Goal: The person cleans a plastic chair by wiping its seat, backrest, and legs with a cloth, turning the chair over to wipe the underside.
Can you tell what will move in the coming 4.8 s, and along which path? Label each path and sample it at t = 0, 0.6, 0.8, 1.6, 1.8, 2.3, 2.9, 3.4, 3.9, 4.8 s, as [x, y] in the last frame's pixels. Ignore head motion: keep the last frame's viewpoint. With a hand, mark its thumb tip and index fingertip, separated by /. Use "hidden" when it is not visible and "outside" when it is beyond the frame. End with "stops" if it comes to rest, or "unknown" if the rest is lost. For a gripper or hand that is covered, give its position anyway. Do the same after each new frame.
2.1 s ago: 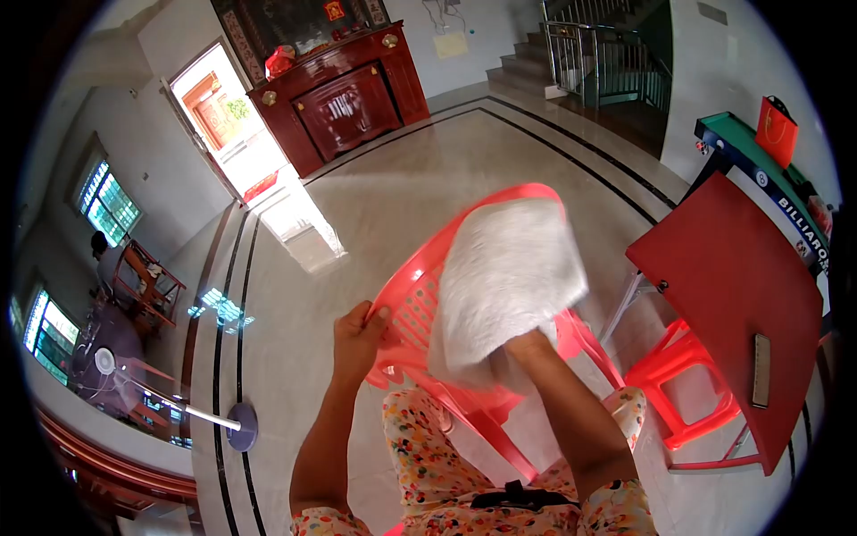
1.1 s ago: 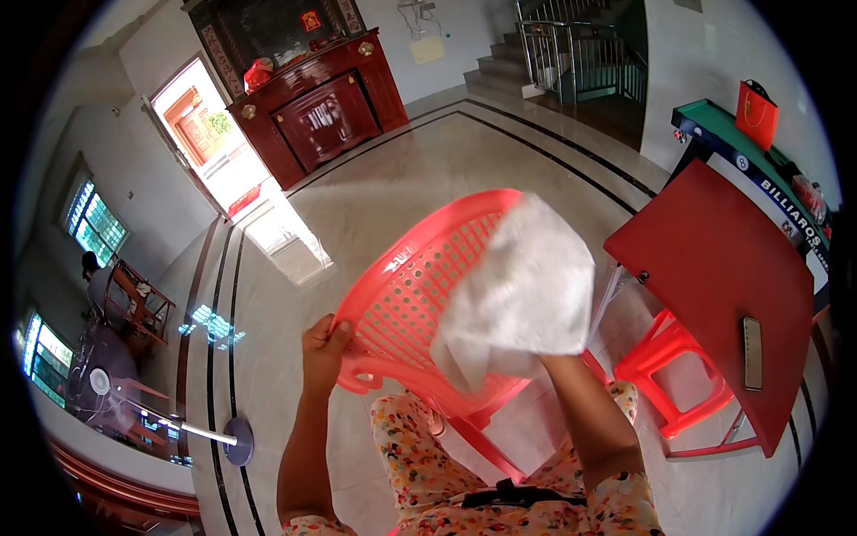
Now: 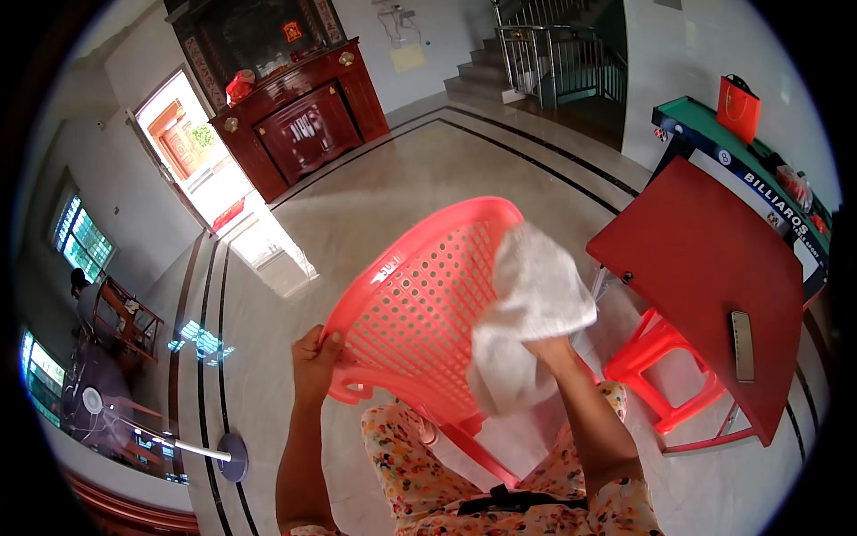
pink plastic chair: [445, 335] [425, 338] [438, 337] [476, 317] [471, 315] [455, 315] stops
white cloth: [528, 311] [508, 350] [505, 364] [437, 380] [468, 385] [499, 412] hidden hidden hidden hidden
left hand: [337, 329]/[338, 347] [331, 321]/[335, 341] [357, 313]/[360, 333] [407, 311]/[411, 314] [397, 305]/[401, 313] [369, 302]/[375, 307] stops
right hand: [503, 300]/[516, 263] [487, 355]/[497, 332] [482, 359]/[490, 335] [420, 398]/[420, 375] [453, 393]/[454, 372] [488, 407]/[496, 385] unknown

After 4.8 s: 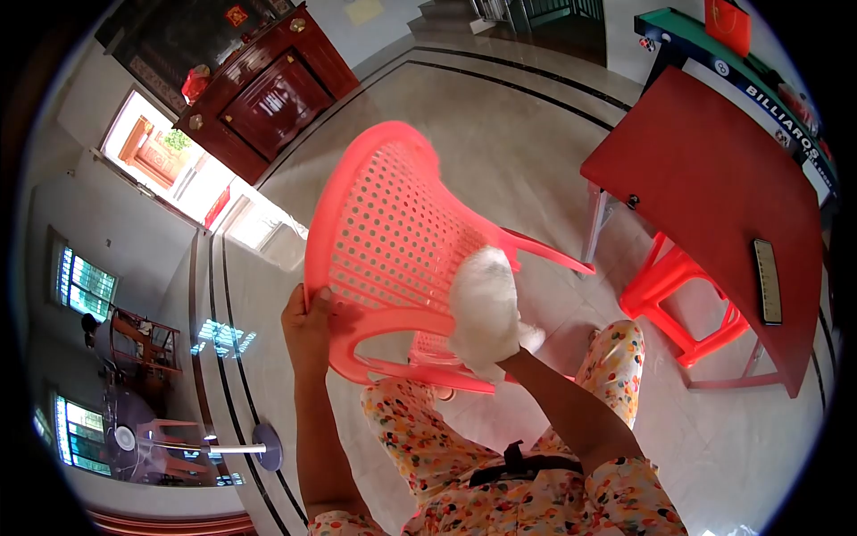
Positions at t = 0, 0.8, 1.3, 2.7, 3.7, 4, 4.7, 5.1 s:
pink plastic chair: [423, 271] [440, 272] [449, 284] [413, 292] [388, 294] [382, 286] [385, 279] [379, 277]
white cloth: hidden hidden hidden hidden [460, 291] [492, 329] [484, 305] [457, 362]
left hand: [325, 287]/[331, 291] [343, 182]/[334, 198] [291, 249]/[299, 261] [276, 263]/[273, 280] [259, 266]/[259, 286] [255, 255]/[256, 276] [244, 263]/[247, 291] [240, 257]/[245, 285]

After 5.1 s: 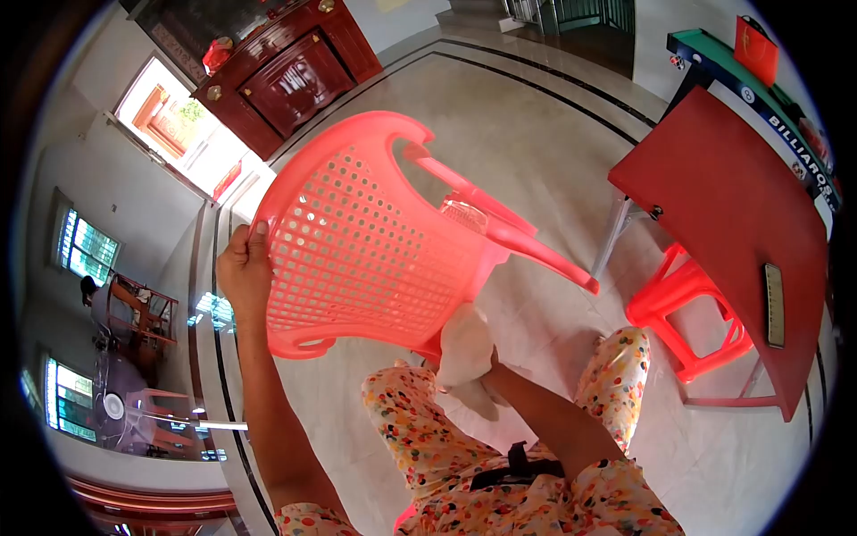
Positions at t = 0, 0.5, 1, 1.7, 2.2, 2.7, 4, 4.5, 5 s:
pink plastic chair: [404, 257] [405, 249] [430, 255] [474, 253] [462, 297] [434, 305] [452, 273] [439, 265] [432, 264]
white cloth: [466, 355] [489, 377] [489, 347] [501, 323] [540, 256] [461, 212] [488, 354] [474, 344] [499, 326]
left hand: [257, 221]/[259, 253] [281, 198]/[276, 221] [370, 176]/[373, 174] [425, 196]/[422, 212] [410, 217]/[409, 233] [351, 229]/[387, 220] [392, 230]/[390, 254] [360, 226]/[364, 245] [345, 224]/[350, 243]
right hand: [447, 341]/[449, 330] [471, 360]/[472, 353] [485, 347]/[487, 339] [496, 334]/[500, 325] [518, 243]/[526, 231] [424, 206]/[429, 168] [470, 371]/[474, 352] [458, 357]/[462, 348] [491, 311]/[496, 295]

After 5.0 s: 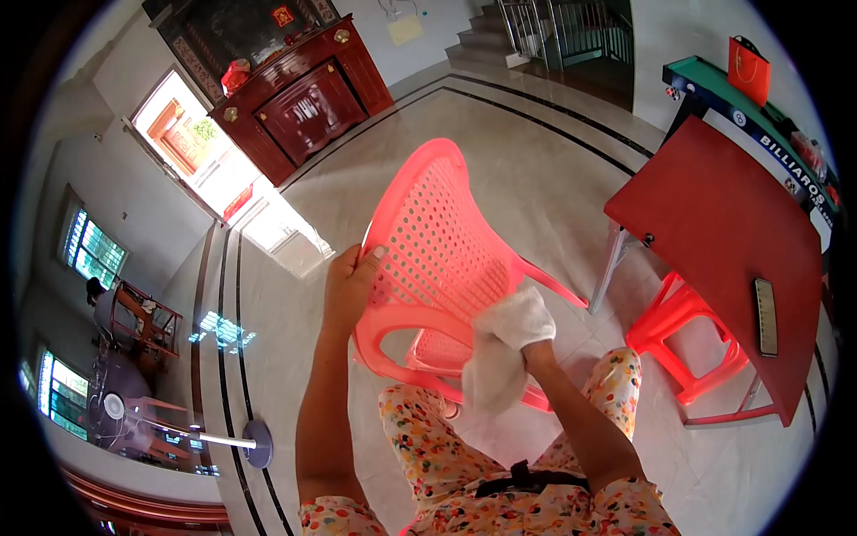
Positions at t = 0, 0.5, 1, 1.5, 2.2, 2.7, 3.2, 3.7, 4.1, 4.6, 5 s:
pink plastic chair: [453, 284] [449, 280] [454, 282] [461, 279] [455, 281] [459, 285] [474, 303] [473, 286] [464, 286] [457, 295] [453, 288]
white cloth: [506, 346] [454, 298] [514, 356] [450, 260] [517, 319] [431, 265] [529, 338] [539, 387] [516, 390] [546, 390] [540, 373]
left hand: [378, 246]/[381, 264] [384, 250]/[383, 270] [384, 248]/[386, 266] [389, 257]/[388, 271] [381, 254]/[379, 270] [366, 299]/[372, 303] [350, 306]/[356, 303] [380, 258]/[381, 270] [380, 248]/[380, 264] [331, 246]/[337, 249] [327, 269]/[333, 276]
right hand: [500, 331]/[504, 317] [411, 305]/[417, 270] [506, 334]/[508, 332] [409, 278]/[419, 257] [504, 297]/[512, 288] [409, 277]/[419, 263] [510, 333]/[520, 328] [514, 370]/[527, 356] [488, 401]/[496, 390] [560, 359]/[554, 359] [559, 343]/[555, 338]

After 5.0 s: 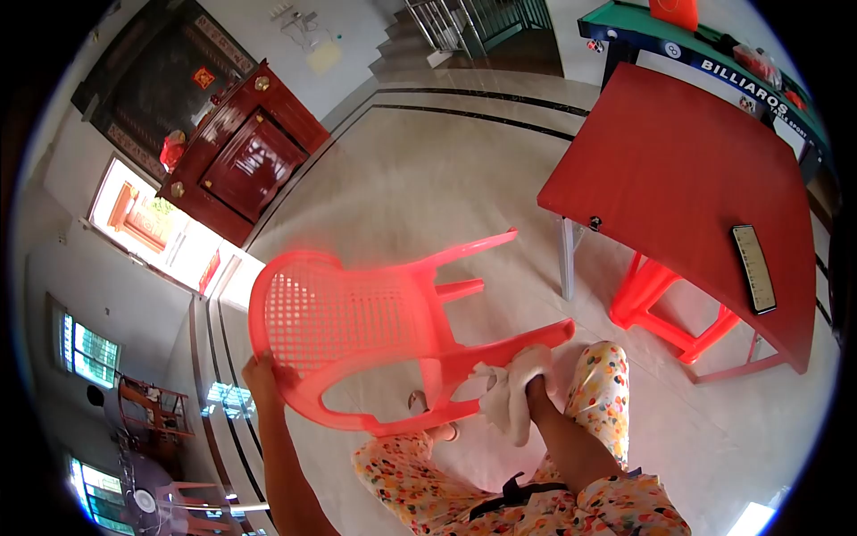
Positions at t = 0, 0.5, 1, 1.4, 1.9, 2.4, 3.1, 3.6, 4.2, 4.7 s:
pink plastic chair: [391, 335] [341, 336] [359, 298] [378, 305] [397, 340] [443, 337] [440, 345] [453, 344] [493, 349] [469, 365]
white cloth: [514, 389] [491, 340] [465, 270] [451, 281] [472, 340] [519, 341] [511, 372] [501, 383] [460, 387] [508, 445]
left hand: [265, 351]/[273, 355] [226, 451]/[233, 445] [299, 433]/[311, 428] [319, 428]/[329, 428] [307, 425]/[314, 434] [342, 400]/[346, 403] [416, 343]/[412, 333] [514, 319]/[497, 301] [421, 328]/[401, 313] [356, 346]/[340, 331]
right hand: [527, 353]/[522, 349] [483, 314]/[481, 306] [446, 258]/[449, 240] [420, 271]/[421, 258] [449, 331]/[451, 321] [495, 332]/[498, 324] [489, 367]/[491, 360] [460, 370]/[462, 363] [439, 388]/[452, 364] [507, 465]/[501, 427]

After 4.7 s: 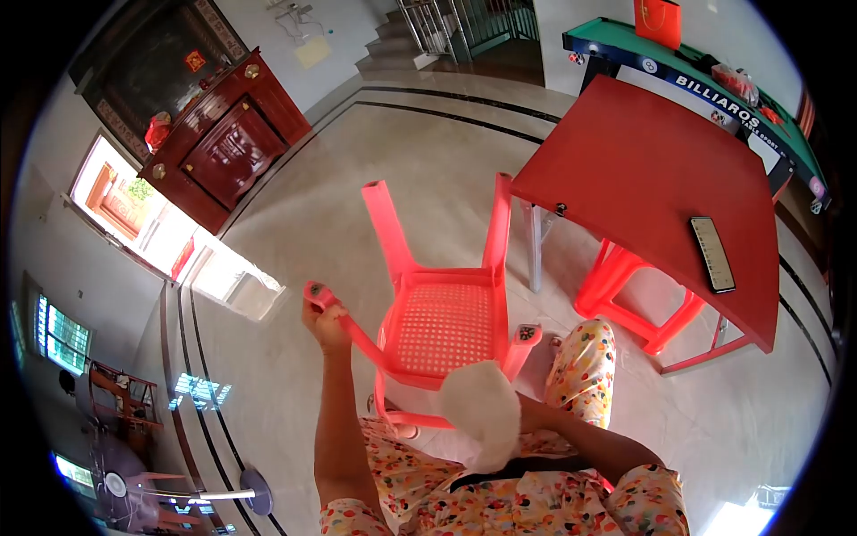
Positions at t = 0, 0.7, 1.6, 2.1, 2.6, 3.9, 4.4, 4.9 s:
pink plastic chair: [445, 328] [442, 344] [433, 367] [431, 358] [429, 366] [425, 366] [428, 360] [435, 364]
white cloth: [482, 409] [542, 357] [338, 323] [374, 379] [417, 328] [428, 315] [393, 308] [414, 342]
left hand: [339, 307]/[326, 292] [309, 353]/[294, 323] [298, 337]/[292, 320] [279, 346]/[279, 328] [269, 354]/[268, 333] [299, 362]/[298, 333] [293, 378]/[290, 347] [295, 378]/[291, 348]
right hand: [482, 428]/[475, 392] [541, 338]/[535, 325] [325, 336]/[324, 313] [358, 380]/[356, 362] [445, 314]/[441, 294] [423, 302]/[421, 305] [384, 307]/[380, 305] [416, 312]/[414, 306]

